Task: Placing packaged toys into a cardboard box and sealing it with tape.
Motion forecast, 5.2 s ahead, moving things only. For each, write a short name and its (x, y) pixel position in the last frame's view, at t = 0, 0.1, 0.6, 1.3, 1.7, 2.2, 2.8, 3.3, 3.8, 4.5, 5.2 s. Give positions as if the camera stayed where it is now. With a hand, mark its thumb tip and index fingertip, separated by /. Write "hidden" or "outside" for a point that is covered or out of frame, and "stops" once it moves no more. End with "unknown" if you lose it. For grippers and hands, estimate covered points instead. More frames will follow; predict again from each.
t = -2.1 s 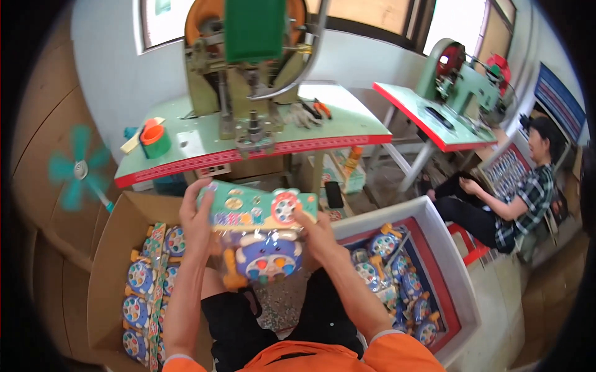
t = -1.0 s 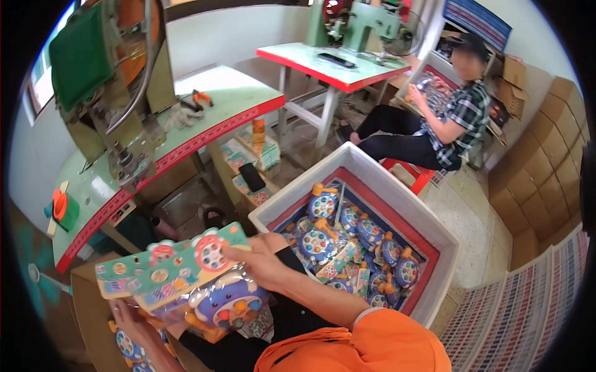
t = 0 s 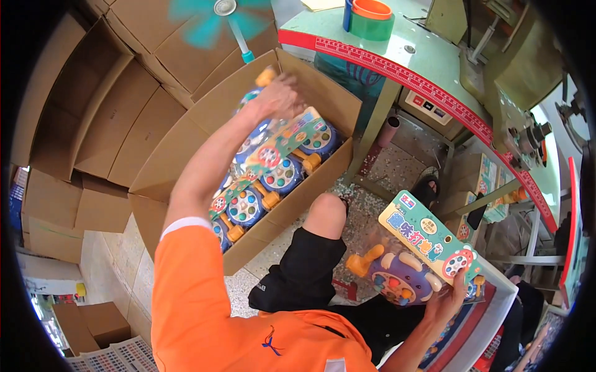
packaged blue whack-a-mole toy: (265, 119) (273, 124) (280, 117) (246, 123) (281, 113) stops
packaged blue whack-a-mole toy: (413, 260) (411, 258) (414, 263) (364, 245) (393, 239) (404, 245) (415, 265) (359, 233) (324, 215) (469, 312) (461, 292)
left hand: (292, 113)/(287, 107) (294, 118)/(290, 106) (301, 115)/(291, 92) (268, 129)/(266, 115) (301, 112)/(298, 99) (402, 220)/(404, 220) (420, 261)/(424, 237) (323, 246)/(299, 194) (288, 231)/(258, 171) (363, 237)/(367, 194) (257, 234)/(249, 212)
right hand: (465, 272)/(462, 256) (464, 271)/(462, 255) (466, 266)/(461, 251) (432, 242)/(424, 236) (463, 264)/(455, 252) (470, 286)/(467, 272) (452, 296)/(451, 288) (434, 273)/(442, 251) (410, 284)/(417, 253) (483, 337)/(486, 333) (462, 303)/(465, 297)

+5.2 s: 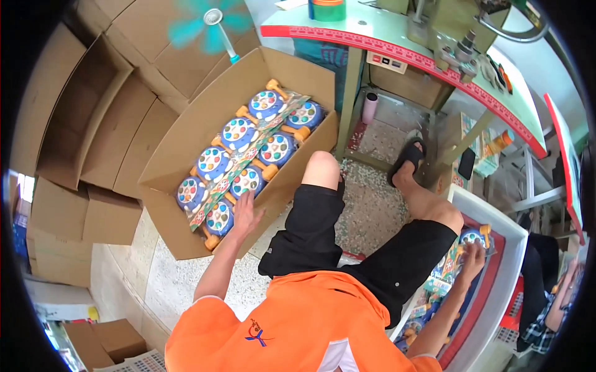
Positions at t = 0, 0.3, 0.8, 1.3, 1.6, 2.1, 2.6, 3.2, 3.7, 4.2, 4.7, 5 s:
cardboard packing box: (242, 153) (242, 153) (242, 153) (242, 153) (242, 153) (236, 157) (235, 159) (247, 151) (256, 162) (259, 170) (258, 174) (246, 155)
left hand: (259, 211)/(250, 191) (257, 213)/(248, 191) (259, 215)/(246, 187) (259, 215)/(244, 189) (195, 255)/(169, 241) (174, 240)/(174, 244) (167, 238)/(169, 240) (187, 228)/(188, 231) (231, 244)/(218, 253) (230, 250)/(226, 265) (229, 253)/(222, 266) (231, 206)/(220, 215)
right hand: (471, 244)/(473, 240) (454, 184)/(453, 174) (363, 152)/(359, 142) (312, 84)/(308, 71) (312, 72)/(305, 57) (314, 75)/(318, 69) (316, 80)/(321, 80) (311, 83)/(304, 74) (291, 121)/(283, 112) (289, 118)/(279, 111) (297, 126)/(285, 120) (291, 117)/(279, 112)

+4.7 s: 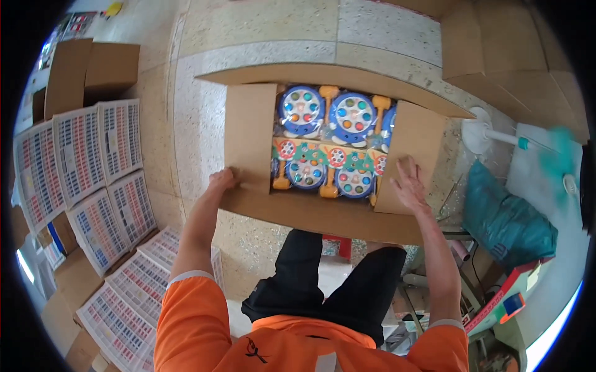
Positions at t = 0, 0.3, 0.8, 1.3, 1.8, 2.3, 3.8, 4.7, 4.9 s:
cardboard packing box: (331, 149) (338, 138) (327, 144) (337, 144) (346, 147) (347, 142) (331, 149) (329, 142) (327, 143)
orange and blue tape dispenser: (511, 308) (511, 308) (511, 308) (511, 308) (511, 308) (514, 313) (300, 126) stops
left hand: (242, 177)/(230, 173) (267, 196)/(258, 171) (289, 157)/(268, 122) (315, 162)/(305, 126) (303, 152)/(303, 119) (305, 152)/(300, 123) unknown
right hand: (396, 181)/(401, 160) (402, 178)/(407, 155) (391, 130)/(378, 113) (371, 159)/(368, 143) (463, 272)/(472, 266) (510, 305)/(510, 306) (383, 92)/(389, 93) (430, 132)/(449, 128) (438, 144)/(447, 153)

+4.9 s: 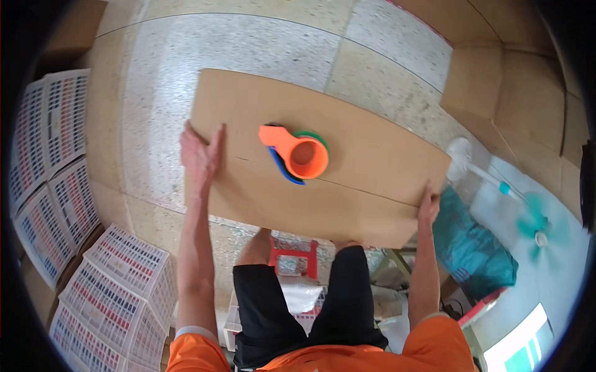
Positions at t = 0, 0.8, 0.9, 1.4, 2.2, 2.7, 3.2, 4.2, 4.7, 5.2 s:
cardboard packing box: (315, 166) (303, 161) (300, 160) (309, 160) stops
orange and blue tape dispenser: (297, 153) (297, 153) (297, 153) (291, 140) (233, 156) (231, 153) (237, 160) stops
left hand: (219, 128)/(189, 121) (208, 120)/(189, 121) (208, 120)/(188, 121) (213, 118)/(198, 116) (196, 140)/(207, 141) (211, 134)/(220, 137) (160, 126)/(164, 129) (211, 130)/(212, 128) (193, 124)/(205, 120) (207, 133)/(202, 131)
right hand: (430, 182)/(432, 188) (428, 184)/(439, 185) (412, 175)/(426, 164) (286, 173)/(282, 126) (233, 180)/(230, 128) (230, 177)/(225, 127) (237, 178)/(230, 138) (227, 173)/(229, 136) (224, 172)/(227, 135) (235, 174)/(235, 136)

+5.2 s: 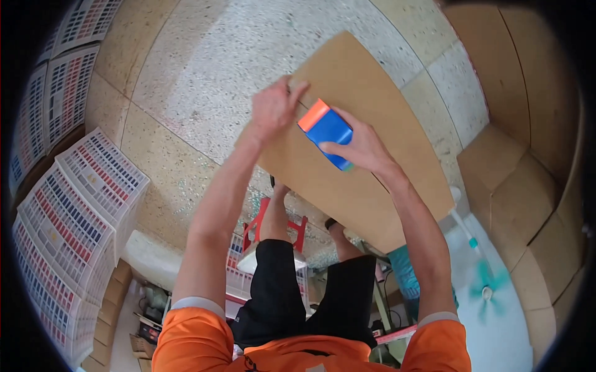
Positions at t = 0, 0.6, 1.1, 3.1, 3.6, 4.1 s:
orange and blue tape dispenser: (328, 134) (397, 206) (395, 207) (408, 217) (418, 234) (363, 156)
left hand: (308, 90)/(293, 82) (352, 103)/(355, 83) (423, 166)/(432, 150) (413, 205)/(427, 190) (414, 205)/(427, 190) (261, 167)/(265, 144)
right hand: (332, 150)/(340, 113) (394, 214)/(402, 186) (393, 217)/(396, 190) (412, 228)/(410, 218) (416, 239)/(419, 230) (354, 183)/(375, 143)

